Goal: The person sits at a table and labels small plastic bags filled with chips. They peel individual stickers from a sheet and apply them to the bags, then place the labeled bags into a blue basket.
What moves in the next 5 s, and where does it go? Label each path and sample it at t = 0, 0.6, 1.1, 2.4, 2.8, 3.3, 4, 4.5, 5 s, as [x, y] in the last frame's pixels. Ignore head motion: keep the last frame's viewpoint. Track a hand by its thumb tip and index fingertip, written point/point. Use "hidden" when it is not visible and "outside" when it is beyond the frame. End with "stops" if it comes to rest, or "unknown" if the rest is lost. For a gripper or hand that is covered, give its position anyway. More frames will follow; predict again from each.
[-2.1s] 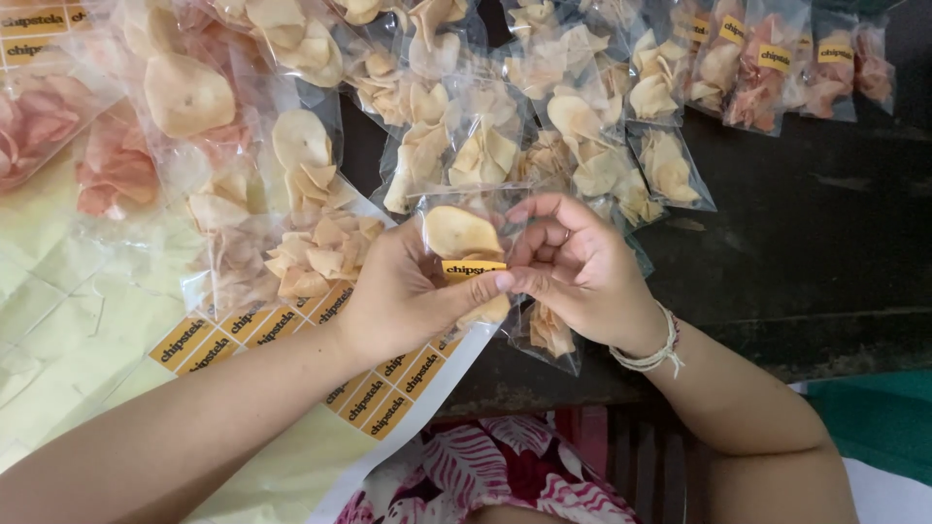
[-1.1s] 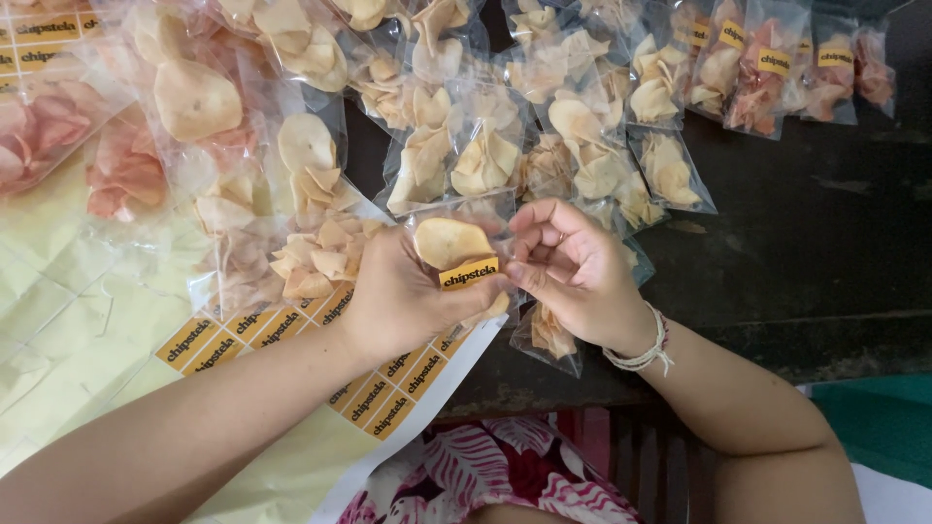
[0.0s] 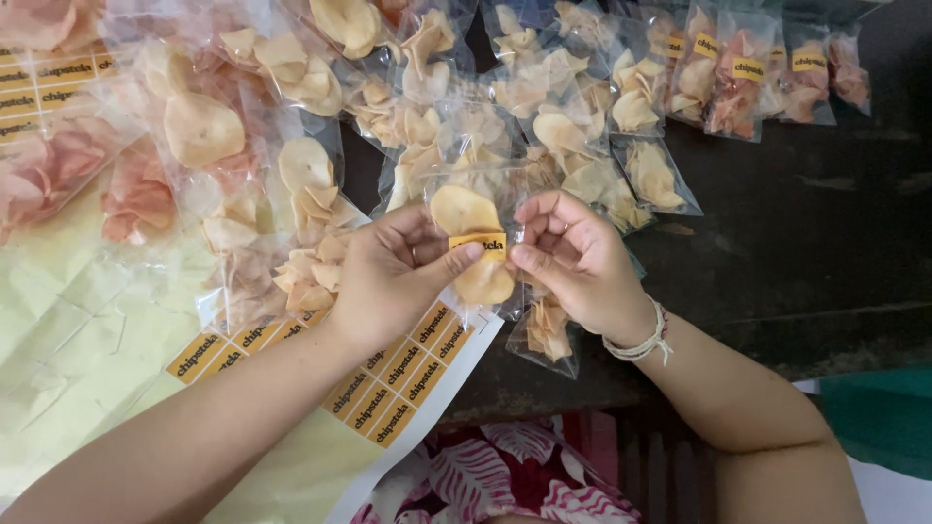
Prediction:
clear chip bag with yellow label: [475, 242] [492, 258] [497, 254] [482, 248] [485, 249] outside outside outside outside
left hand: [483, 246]/[476, 221] [499, 266]/[489, 247] [492, 253]/[492, 233] [480, 240]/[483, 239] [482, 248]/[486, 238] [474, 276]/[474, 236] [477, 280]/[478, 248] [482, 272]/[481, 243] [482, 273]/[481, 243]
right hand: [516, 251]/[517, 219] [497, 261]/[498, 230] [516, 252]/[501, 224] [516, 248]/[493, 217] [489, 292]/[488, 247] [615, 10]/outside outside outside outside

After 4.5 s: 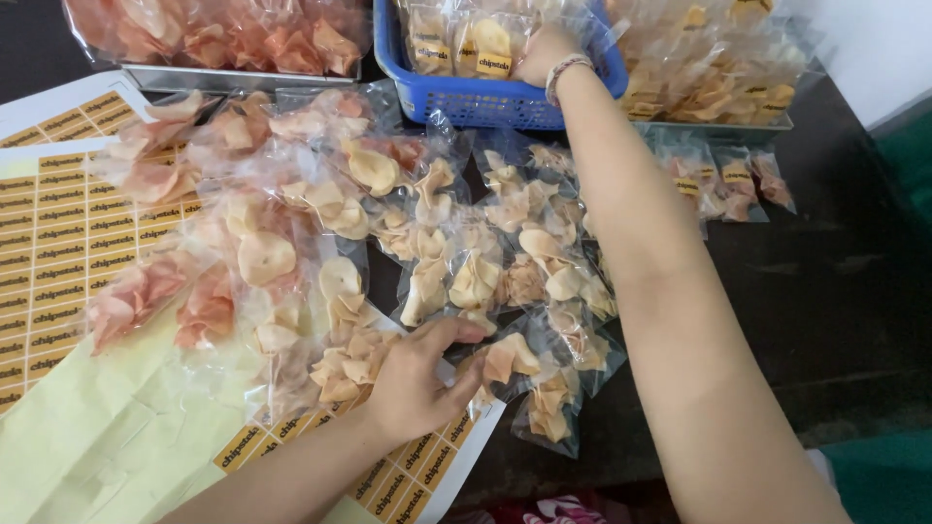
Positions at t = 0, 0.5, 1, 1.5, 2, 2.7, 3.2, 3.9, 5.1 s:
clear chip bag with yellow label: [492, 48] [488, 49] [484, 42] stops
left hand: [481, 358]/[479, 334] [480, 359]/[479, 335] [480, 359]/[478, 333] [480, 355]/[480, 332] [502, 381]/[515, 322] [503, 373]/[507, 307] [505, 373]/[508, 306] [505, 377]/[508, 308] [499, 380]/[498, 316]
right hand: [513, 74]/[531, 80] [499, 72]/[528, 64] [470, 53]/[479, 80] [470, 57]/[493, 61] [502, 49]/[437, 79] [477, 77]/[434, 42] [476, 51]/outside [549, 72]/[461, 79] [558, 36]/[467, 32]

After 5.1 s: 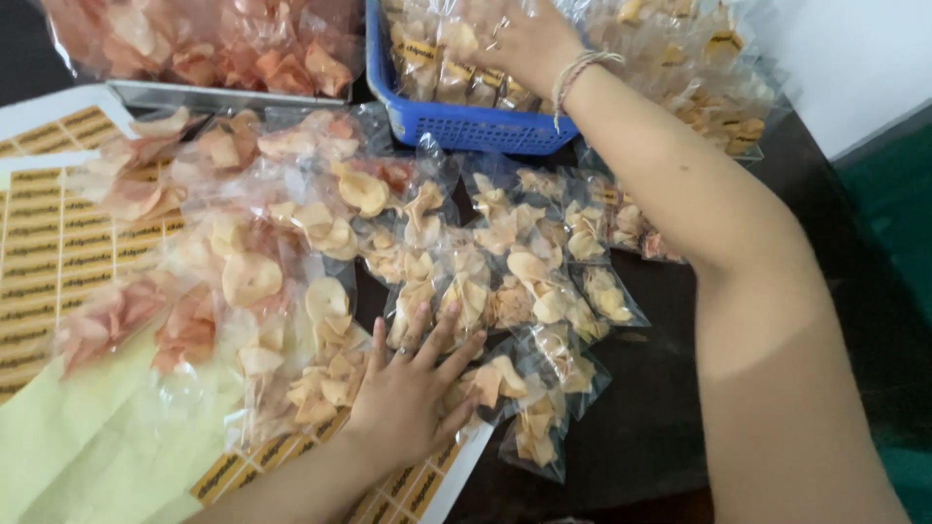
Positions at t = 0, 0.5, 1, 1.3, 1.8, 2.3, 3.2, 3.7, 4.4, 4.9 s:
partly used yellow sticker sheet: [182, 451] [182, 451] [182, 451] [182, 451] outside outside outside [183, 520] [189, 514] [200, 507]
left hand: [483, 398]/[483, 333] [481, 438]/[480, 388] [486, 523]/[480, 520] outside outside outside/[212, 475] outside/[218, 498] outside/[220, 508] outside/[212, 522] [219, 523]/[218, 505]
right hand: [542, 60]/[455, 54] [461, 256]/[396, 234] [435, 428]/[392, 404] outside/[350, 494] outside outside outside/[182, 501] outside/[197, 516] outside outside

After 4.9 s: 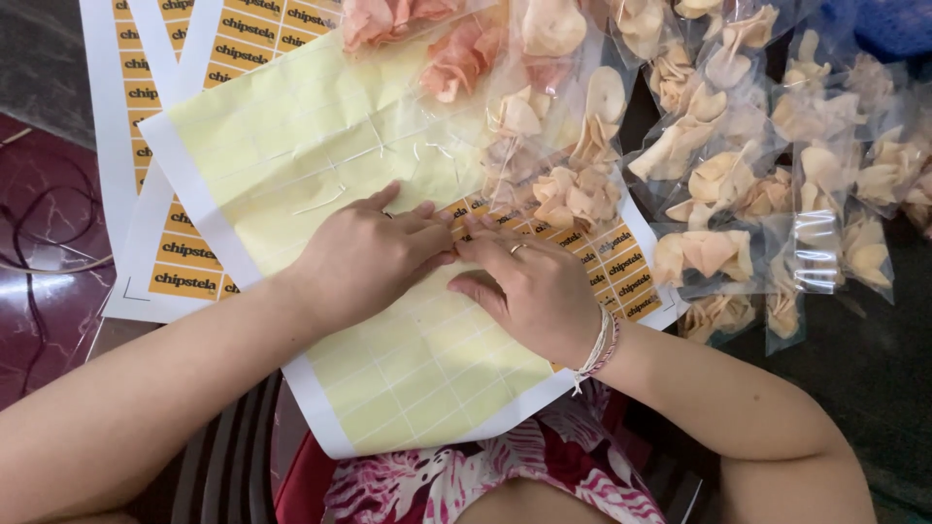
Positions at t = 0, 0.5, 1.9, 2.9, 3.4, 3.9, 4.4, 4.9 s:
clear bag of pale folded chips: [671, 147] [671, 147] [671, 147] [671, 147] [671, 147] [686, 134] [780, 97] [724, 208]
yellow chipstela sticker: hidden hidden [484, 225] [598, 212] [851, 208] [931, 209] outside [849, 237]
partly used yellow sticker sheet: [411, 236] [415, 235] [390, 242] stops
left hand: [448, 255]/[448, 240] [450, 243]/[447, 230] [461, 248]/[463, 248] [486, 301]/[487, 267] [617, 305]/[633, 265] [687, 181]/[697, 114] [783, 164]/[804, 100] [785, 255]/[782, 219]
right hand: [448, 281]/[458, 253] [462, 281]/[471, 249] [506, 278]/[505, 218] [621, 238]/[604, 229] [855, 236]/[852, 226] outside/[931, 224] outside/[928, 234] [872, 250]/[850, 244]

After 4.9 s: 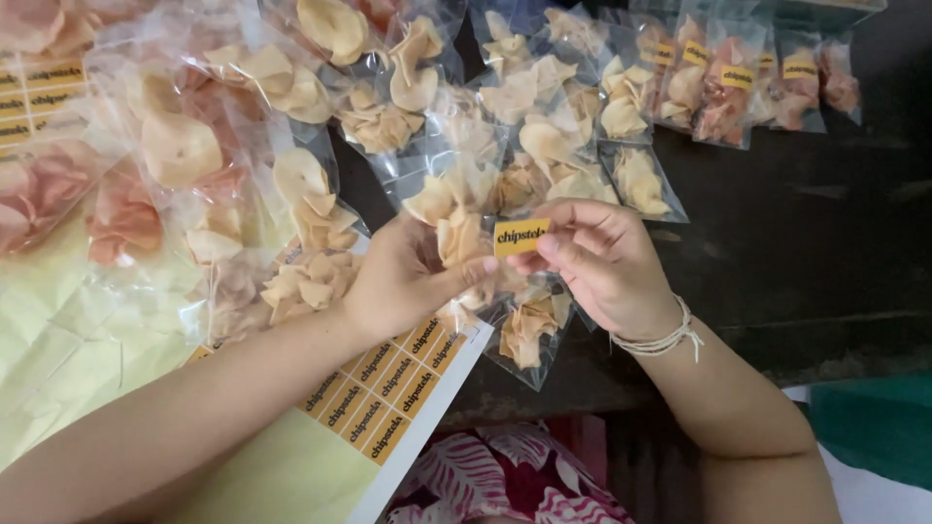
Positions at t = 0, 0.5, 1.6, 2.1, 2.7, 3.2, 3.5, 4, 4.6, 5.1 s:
clear bag of pale folded chips: [454, 230] [467, 253] [469, 268] [468, 269] stops
yellow chipstela sticker: [521, 236] [484, 268] [474, 269] [471, 267] [470, 263] [471, 260] [469, 268] [465, 268] stops
left hand: [496, 267]/[486, 229] [501, 299]/[489, 260] [476, 281]/[484, 260] [479, 279]/[487, 274] [476, 270]/[479, 273] [477, 270]/[477, 267] [490, 275]/[475, 245] [491, 273]/[477, 240] [489, 273]/[476, 243] [476, 268]/[454, 220]
right hand: [542, 242]/[530, 240] [505, 269]/[510, 271] [495, 274]/[502, 275] [493, 276]/[500, 276] [485, 276]/[500, 270] [480, 267]/[498, 265] [486, 269]/[498, 269] [482, 266]/[486, 263] stops

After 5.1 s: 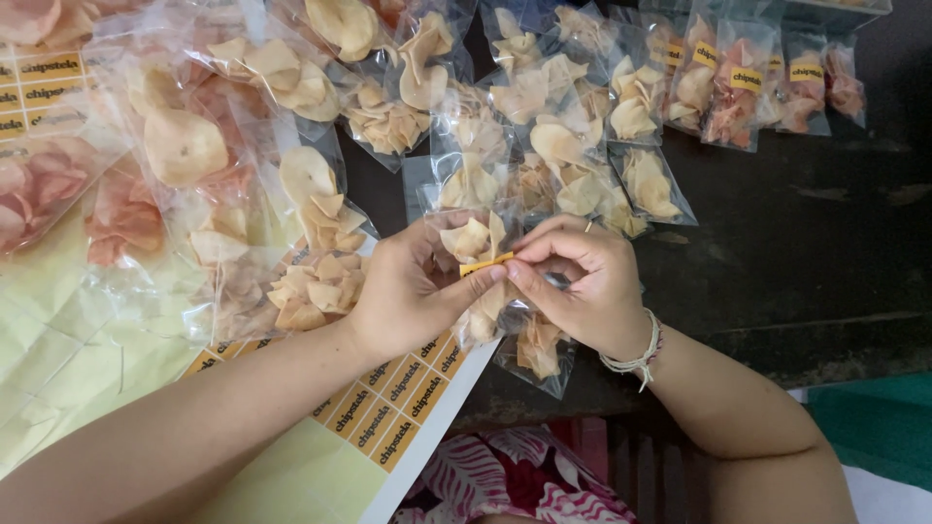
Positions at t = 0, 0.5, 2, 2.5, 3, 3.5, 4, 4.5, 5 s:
left hand: [498, 270]/[475, 220] [484, 257]/[477, 216] [489, 269]/[468, 209] [488, 270]/[467, 211] [493, 273]/[473, 212] [502, 272]/[469, 190] [479, 262]/[451, 182] [471, 266]/[445, 180] [482, 271]/[452, 188]
right hand: [508, 267]/[511, 263] [513, 257]/[516, 257] [507, 268]/[513, 266] [505, 267]/[516, 267] [508, 270]/[521, 235] [513, 265]/[525, 236] [519, 258]/[529, 224] [519, 255]/[529, 222] [514, 265]/[523, 230]

